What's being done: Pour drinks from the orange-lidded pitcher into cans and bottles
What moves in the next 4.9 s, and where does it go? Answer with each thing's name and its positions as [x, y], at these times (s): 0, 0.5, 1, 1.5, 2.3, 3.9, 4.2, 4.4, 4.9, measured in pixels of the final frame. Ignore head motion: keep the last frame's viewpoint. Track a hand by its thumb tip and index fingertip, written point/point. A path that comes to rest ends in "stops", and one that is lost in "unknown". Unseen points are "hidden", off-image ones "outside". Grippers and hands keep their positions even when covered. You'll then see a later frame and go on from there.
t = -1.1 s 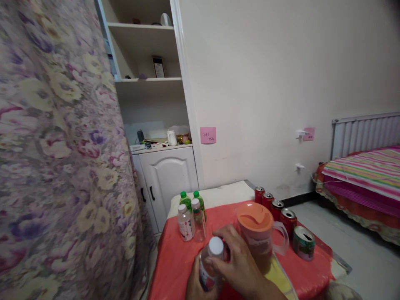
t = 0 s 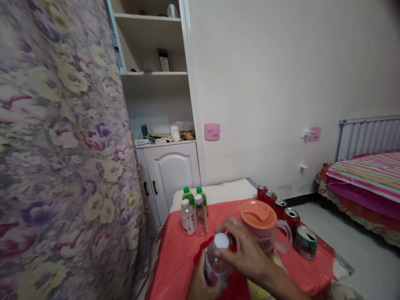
clear plastic bottle with label: hidden [216, 263] [215, 262] [217, 263] [215, 256] [216, 251] stops
white bottle cap: [221, 241] [219, 240] [217, 240] [219, 240] [245, 251] [289, 260] stops
right hand: [224, 253]/[216, 238] [223, 252]/[212, 235] [221, 254]/[210, 235] [221, 257]/[210, 235] [243, 257]/[235, 250] [293, 268]/[284, 253] [295, 270]/[285, 262] [286, 276]/[273, 268] [285, 272]/[272, 265]

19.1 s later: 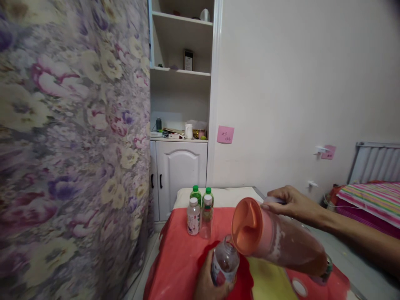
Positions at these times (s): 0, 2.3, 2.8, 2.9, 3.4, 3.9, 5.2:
orange-lidded pitcher: [278, 238] [278, 236] [276, 236] [275, 236] [270, 237] [272, 233] [274, 245]
right hand: [261, 205]/[282, 209] [261, 205]/[281, 211] [263, 205]/[281, 211] [264, 205]/[282, 212] [275, 203]/[291, 217] [294, 216]/[303, 233] [304, 293]/[295, 268]

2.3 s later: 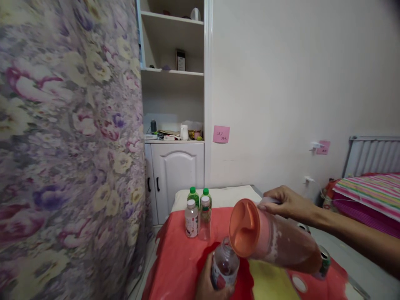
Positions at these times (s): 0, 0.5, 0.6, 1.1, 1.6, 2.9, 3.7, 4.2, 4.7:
clear plastic bottle with label: hidden [224, 265] [224, 266] [223, 263] [220, 263] [224, 262] [228, 266] [231, 270] [231, 272]
white bottle cap: [299, 283] [299, 283] [299, 283] [299, 283] [299, 283] [299, 278] [261, 271] [242, 239] [235, 239]
orange-lidded pitcher: [274, 238] [272, 237] [271, 238] [267, 238] [270, 233] [272, 246] stops
right hand: [257, 205]/[277, 210] [259, 205]/[278, 210] [260, 205]/[279, 211] [271, 203]/[288, 216] [291, 214]/[300, 231] [304, 290]/[295, 266] [265, 279]/[248, 248] [244, 251]/[227, 238] [240, 249]/[227, 248]

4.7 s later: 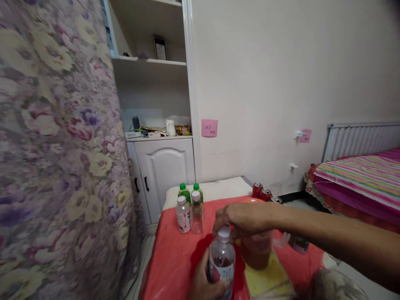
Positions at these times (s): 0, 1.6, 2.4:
clear plastic bottle with label: [222, 262] [218, 257] [212, 254]
white bottle cap: [224, 232] [219, 232] [212, 226]
left hand: [229, 283]/[222, 245] [224, 279]/[216, 244] [219, 267]/[209, 240]
right hand: [229, 240]/[216, 242] [226, 248]/[210, 232] [211, 245]/[205, 229]

